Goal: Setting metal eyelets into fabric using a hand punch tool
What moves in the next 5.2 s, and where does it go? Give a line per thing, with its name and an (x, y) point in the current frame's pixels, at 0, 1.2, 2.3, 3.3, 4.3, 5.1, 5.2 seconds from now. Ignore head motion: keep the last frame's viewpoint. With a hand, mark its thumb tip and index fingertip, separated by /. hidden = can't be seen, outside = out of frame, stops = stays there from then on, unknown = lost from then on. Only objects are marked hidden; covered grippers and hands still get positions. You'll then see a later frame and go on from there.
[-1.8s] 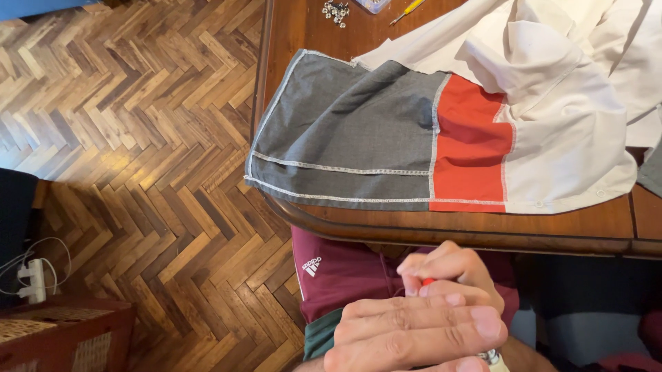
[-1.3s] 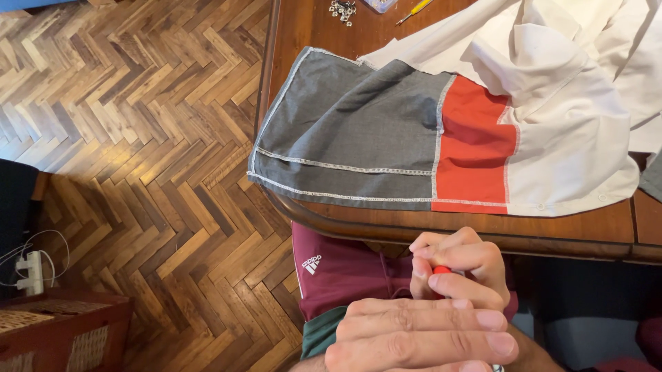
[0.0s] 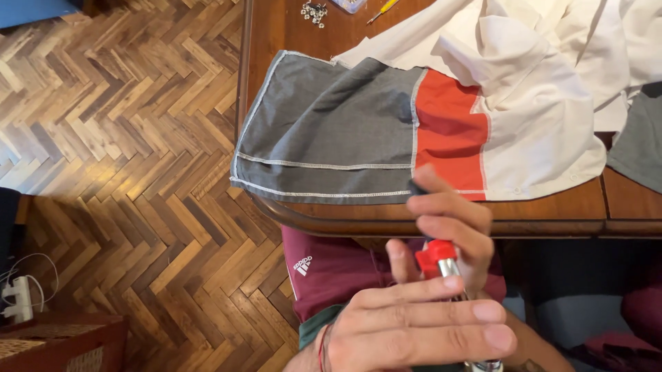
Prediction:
red-handled eyelet pliers: (453, 281) (457, 299) (456, 284) (444, 276) (457, 274) (505, 280) (506, 279)
cream plastic die ring: hidden hidden hidden (431, 323) (477, 318) (515, 291) (516, 289)
cream plastic die ring: hidden hidden (451, 358) (432, 332) (482, 329) (524, 298) (525, 296)
left hand: outside/(472, 322) outside/(439, 366) (436, 366)/(430, 332) (438, 347)/(418, 332) (471, 351)/(466, 344) (370, 246)/(362, 260) (369, 246)/(363, 259)
right hand: (396, 245)/(429, 226) (440, 215)/(476, 236) (434, 198)/(456, 215) (421, 204)/(442, 221) (399, 215)/(415, 238) (363, 230)/(381, 243) (360, 226)/(378, 238)

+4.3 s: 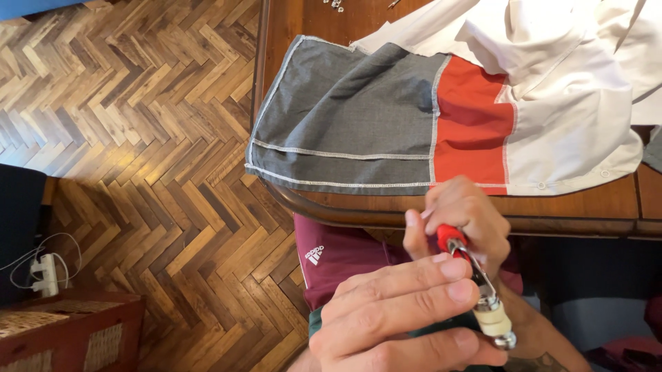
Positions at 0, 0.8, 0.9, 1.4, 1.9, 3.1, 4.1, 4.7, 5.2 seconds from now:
red-handled eyelet pliers: (472, 271) (521, 279) (523, 278) (513, 271) (485, 284) (470, 316) (462, 233) stops
cream plastic die ring: (491, 316) (532, 290) (533, 288) (520, 283) (499, 311) (402, 347) (408, 260) stops
cream plastic die ring: (496, 328) (542, 298) (543, 296) (529, 294) (508, 326) (411, 367) (411, 270) stops
left hand: (484, 349)/(479, 342) (381, 239)/(373, 252) (381, 239)/(374, 252) (458, 269)/(451, 277) (470, 293)/(467, 263) (360, 370)/(364, 353) (417, 291)/(383, 254) (413, 284)/(381, 256) (409, 285)/(379, 254)
right hand: (412, 208)/(428, 232) (375, 222)/(393, 236) (372, 218)/(390, 231) (372, 218)/(389, 227) (383, 226)/(402, 231) (500, 207)/(478, 223) (487, 138)/(484, 171) (487, 128)/(477, 163) (479, 131)/(477, 163)

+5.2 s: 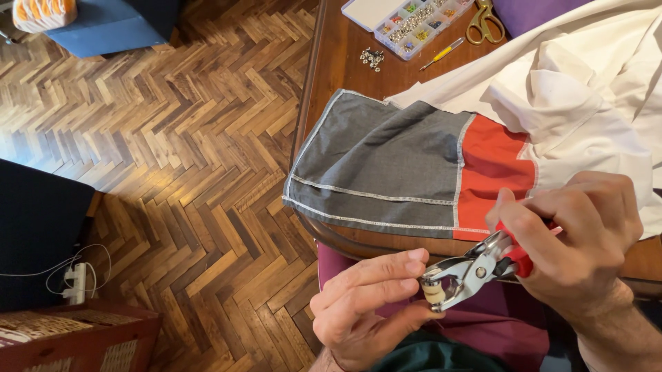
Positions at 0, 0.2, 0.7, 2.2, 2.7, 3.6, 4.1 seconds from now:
red-handled eyelet pliers: (483, 268) (479, 268) (469, 270) (468, 268) (457, 270) (440, 263) (435, 255)
cream plastic die ring: (432, 289) (430, 288) (422, 287) (432, 296) (418, 282) (402, 263) (400, 263)
cream plastic die ring: (435, 298) (433, 297) (426, 296) (437, 306) (439, 314) (424, 298) (418, 288)
left hand: (436, 314)/(409, 282) (436, 314)/(407, 280) (434, 313)/(402, 281) (439, 322)/(420, 308) (430, 333)/(398, 291) (404, 262)/(397, 254) (396, 260)/(399, 247)
right hand: (504, 181)/(501, 209) (510, 197)/(497, 210) (497, 210)/(489, 223) (466, 196)/(476, 224) (455, 233)/(444, 212) (445, 266)/(429, 219) (433, 268)/(426, 218)

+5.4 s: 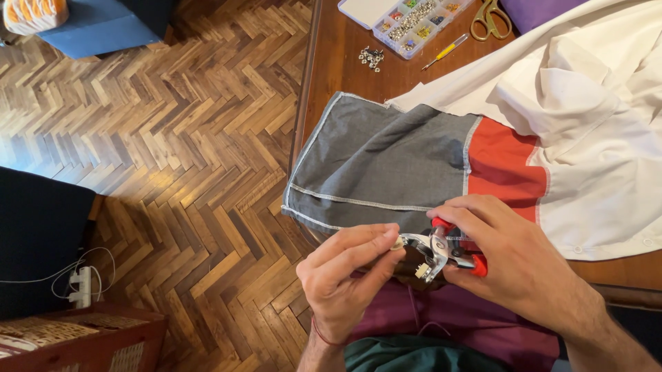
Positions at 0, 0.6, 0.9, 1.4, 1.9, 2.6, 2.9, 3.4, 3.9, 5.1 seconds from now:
red-handled eyelet pliers: (441, 246) (437, 250) (448, 215) (482, 222) (465, 233) (459, 254) (456, 256) (457, 262) (454, 267) (519, 221)
cream plastic die ring: (397, 244) (400, 250) (384, 201) (396, 197) stops
cream plastic die ring: (423, 271) (419, 276) (429, 225) (473, 241) (455, 252) (442, 279) (436, 289) (434, 299) (433, 306) (516, 201)
small silver eyelet: hidden (404, 225) (404, 225) (403, 225) (412, 231) (430, 245) (423, 245) (419, 255) (418, 260) hidden
left hand: (403, 248)/(394, 236) (405, 253)/(395, 246) (391, 209)/(383, 198) (405, 225)/(400, 224) (414, 232)/(409, 231) (426, 239)/(419, 245) (425, 245)/(416, 250) (421, 259)/(409, 251) (420, 263)/(410, 254) (420, 215)/(424, 216)
right hand: (442, 267)/(433, 218) (438, 269)/(433, 221) (449, 240)/(443, 201) (478, 254)/(470, 193) (457, 258)/(456, 201) (451, 268)/(450, 208) (442, 264)/(448, 210) (443, 264)/(449, 212) (437, 279)/(447, 216) (529, 243)/(522, 243)

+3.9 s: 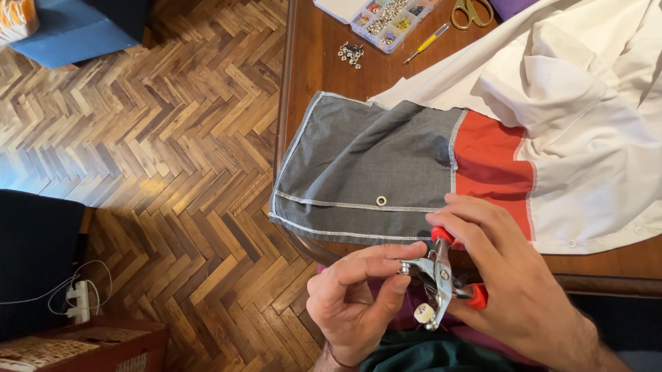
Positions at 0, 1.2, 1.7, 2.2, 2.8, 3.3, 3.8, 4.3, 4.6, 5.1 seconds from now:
red-handled eyelet pliers: (443, 275) (510, 215) (461, 260) (418, 256) (428, 261) (430, 241) (383, 236) (412, 272) (417, 272) (399, 279)
cream plastic die ring: (424, 313) (505, 194) (493, 238) (443, 247) (461, 252) (466, 217) (424, 177) (400, 238) (393, 235) (380, 253)
small silver eyelet: (404, 270) hidden (420, 217) stops
left hand: (405, 276)/(395, 266) (407, 218)/(412, 218) (438, 295)/(436, 238) (404, 268)/(398, 244) (413, 269)/(406, 240) (420, 250)/(409, 225) (381, 245)/(378, 226) (394, 271)/(407, 269) (399, 273)/(414, 272) (383, 283)/(407, 279)
right hand: (427, 284)/(433, 220) (520, 237)/(514, 237) (475, 277)/(456, 265) (445, 257)/(426, 235) (466, 258)/(446, 244) (468, 217)/(447, 219) (426, 183)/(415, 171) (406, 240)/(394, 230) (403, 242)/(389, 232) (411, 216)/(394, 192)

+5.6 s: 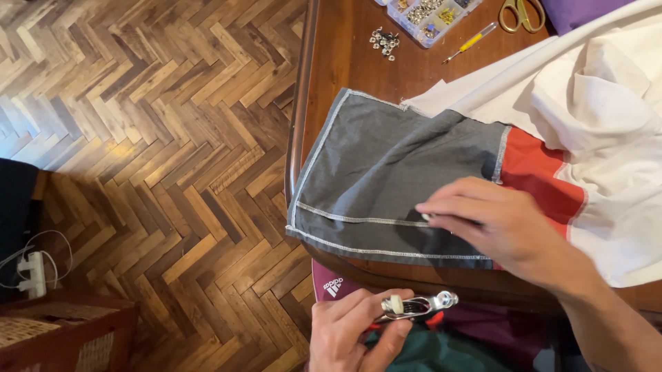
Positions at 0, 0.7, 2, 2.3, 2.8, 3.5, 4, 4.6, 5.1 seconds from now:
red-handled eyelet pliers: (414, 310) (444, 317) (426, 327) (458, 353) (467, 361) outside (450, 369) outside outside
cream plastic die ring: (427, 216) hidden (441, 330) (485, 357) (498, 371) outside outside outside outside
cream plastic die ring: (396, 304) (430, 295) (410, 285) (441, 307) (446, 319) (466, 343) (435, 325) (446, 331) (448, 330)
small silver eyelet: (454, 239) (454, 239) hidden hidden hidden hidden (432, 324) hidden hidden
left hand: (409, 318)/(411, 295) (433, 324)/(423, 308) (409, 321)/(434, 328) (438, 342)/(443, 336) (447, 355)/(435, 346) (463, 366)/(468, 329) (433, 360)/(447, 353) (445, 363)/(452, 345) (451, 356)/(444, 350)
right hand: (434, 232)/(425, 223) (501, 324)/(481, 305) (473, 287)/(462, 284) (456, 325)/(456, 309) (454, 332)/(461, 321) (464, 347)/(453, 334) (450, 349)/(430, 314) (449, 337)/(442, 330) (453, 331)/(453, 328)

